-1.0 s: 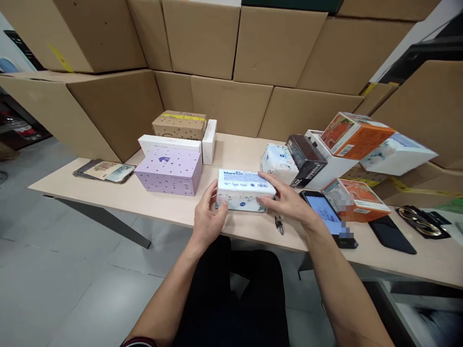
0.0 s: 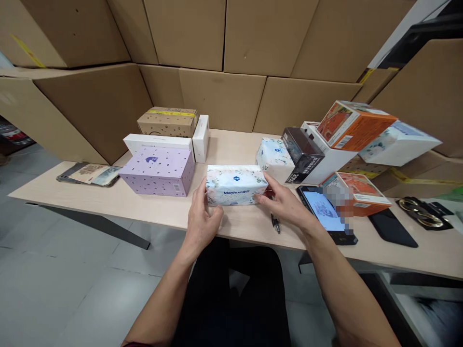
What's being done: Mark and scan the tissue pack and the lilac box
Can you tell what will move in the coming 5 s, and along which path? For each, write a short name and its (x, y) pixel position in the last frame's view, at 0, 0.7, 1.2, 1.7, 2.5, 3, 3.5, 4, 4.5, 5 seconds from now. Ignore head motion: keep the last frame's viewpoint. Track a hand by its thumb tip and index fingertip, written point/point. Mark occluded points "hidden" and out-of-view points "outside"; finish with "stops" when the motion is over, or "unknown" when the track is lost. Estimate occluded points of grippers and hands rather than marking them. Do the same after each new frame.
white and blue floral tissue pack: (236, 185) (238, 189) (237, 183) (233, 183) (236, 188) (236, 188) (240, 189) (219, 185) (242, 185) (236, 181)
black and clear pen: (275, 222) (275, 222) (275, 222) (275, 222) (275, 222) (274, 217) (284, 189) (350, 171) (343, 203) (273, 251)
left hand: (218, 206)/(211, 177) (219, 208)/(209, 175) (217, 207)/(210, 179) (212, 205)/(204, 177) (216, 203)/(205, 183) (222, 207)/(206, 173) (227, 203)/(207, 169) (218, 198)/(191, 173) (234, 203)/(241, 180) (236, 200)/(226, 173)
right hand: (255, 195)/(254, 172) (266, 180)/(262, 176) (251, 199)/(254, 170) (253, 204)/(255, 166) (255, 198)/(253, 177) (267, 201)/(261, 199) (297, 176)/(291, 167) (321, 166)/(316, 166) (321, 179)/(301, 177) (251, 203)/(247, 198)

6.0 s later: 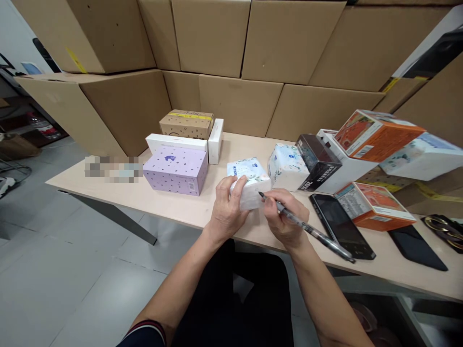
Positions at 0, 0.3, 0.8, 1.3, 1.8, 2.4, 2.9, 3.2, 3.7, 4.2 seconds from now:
black and clear pen: (305, 226) (298, 220) (281, 214) (304, 212) stops
rugged black handheld scanner: (341, 226) (341, 226) (341, 226) (333, 221) (326, 222) (291, 216) (280, 227) (279, 232) (278, 234) (275, 231)
left hand: (247, 200)/(247, 176) (245, 199)/(245, 175) (241, 201)/(244, 176) (243, 201)/(246, 176) (242, 202)/(245, 176) (242, 208)/(255, 179) (261, 221)/(270, 216) (260, 227)/(264, 239) (260, 230)/(270, 236) (257, 223)/(268, 232)
right hand: (267, 200)/(262, 198) (290, 200)/(283, 189) (296, 207)/(290, 195) (323, 228)/(350, 216) (313, 234)/(344, 215) (275, 231)/(311, 213) (263, 243)/(293, 225) (262, 248)/(293, 235) (260, 248)/(292, 235) (258, 244)/(289, 234)

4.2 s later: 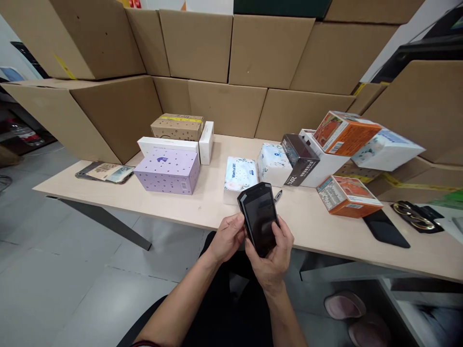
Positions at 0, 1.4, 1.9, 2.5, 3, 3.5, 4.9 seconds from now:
white and blue floral tissue pack: (240, 178) (240, 178) (242, 177) (254, 159) (251, 157) stops
rugged black handheld scanner: (259, 219) (283, 215) (308, 211) (315, 215) stops
lilac patterned box: (167, 171) (167, 171) (167, 171) (167, 171) (172, 172) (231, 195) (246, 196)
left hand: (245, 214)/(256, 223) (231, 203)/(230, 191) (256, 198)/(250, 178) (247, 173)/(252, 157) (156, 164)/(149, 159) (209, 183)/(201, 171) (204, 198)/(209, 193)
right hand: (248, 236)/(273, 223) (266, 228)/(295, 215) (301, 221)/(319, 209) (290, 210)/(287, 204) (281, 211)/(278, 207) (260, 212)/(257, 204) (269, 215)/(273, 204)

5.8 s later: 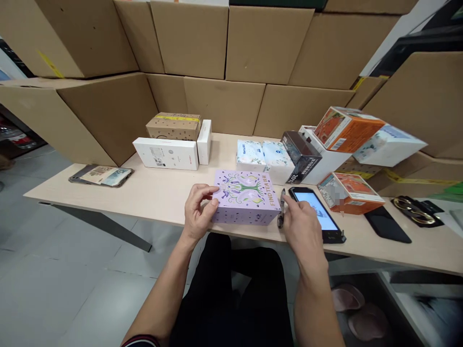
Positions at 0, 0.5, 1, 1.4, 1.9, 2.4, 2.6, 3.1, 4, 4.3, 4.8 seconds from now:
black and clear pen: (281, 208) (282, 207) (292, 170) (280, 172) (277, 173) (310, 207) (285, 212) (274, 228) stops
rugged black handheld scanner: (316, 214) (316, 214) (316, 214) (316, 214) (316, 214) (316, 214) (316, 214) (309, 211) (293, 212) (270, 206) (268, 209)
lilac patterned box: (245, 197) (244, 197) (247, 199) (245, 199) (245, 199) (246, 199) (246, 198) (246, 199) (244, 199) (235, 196) (228, 185)
left hand: (217, 199)/(219, 189) (217, 200)/(222, 189) (219, 204)/(224, 193) (218, 203)/(223, 193) (219, 203)/(223, 192) (218, 203)/(223, 193) (218, 203)/(223, 192) (218, 203)/(223, 192) (242, 211)/(251, 204) (237, 208)/(244, 185) (240, 205)/(241, 179)
right hand: (288, 207)/(281, 197) (285, 210)/(279, 209) (276, 166)/(276, 167) (261, 169)/(262, 174) (259, 171)/(260, 177) (295, 196)/(294, 188) (287, 217)/(276, 200) (297, 217)/(322, 200) (274, 230)/(314, 206) (256, 221)/(286, 200) (254, 226)/(285, 203)

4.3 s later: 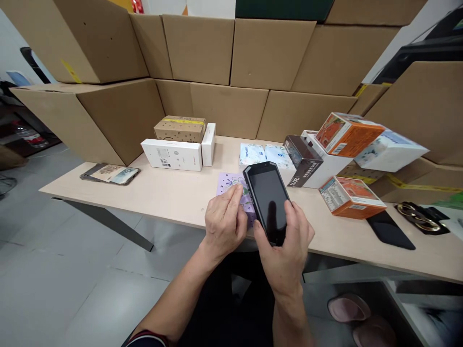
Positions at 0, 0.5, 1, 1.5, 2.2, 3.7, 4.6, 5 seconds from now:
rugged black handheld scanner: (268, 202) (266, 204) (264, 205) (265, 200) (264, 202) (306, 212) (313, 217) (319, 221)
lilac patterned box: (236, 196) (230, 186) (229, 184) (231, 186) (232, 186) (249, 198) stops
left hand: (238, 207)/(245, 185) (241, 205)/(242, 179) (241, 204)/(239, 178) (244, 207)/(248, 184) (243, 207)/(248, 185) (245, 206)/(247, 186) (246, 207)/(251, 193) (244, 209)/(249, 199)
right hand: (256, 220)/(284, 200) (254, 225)/(283, 202) (253, 226)/(282, 204) (253, 221)/(281, 201) (253, 222)/(281, 201) (287, 227)/(331, 211) (305, 226)/(327, 215) (253, 225)/(263, 200)

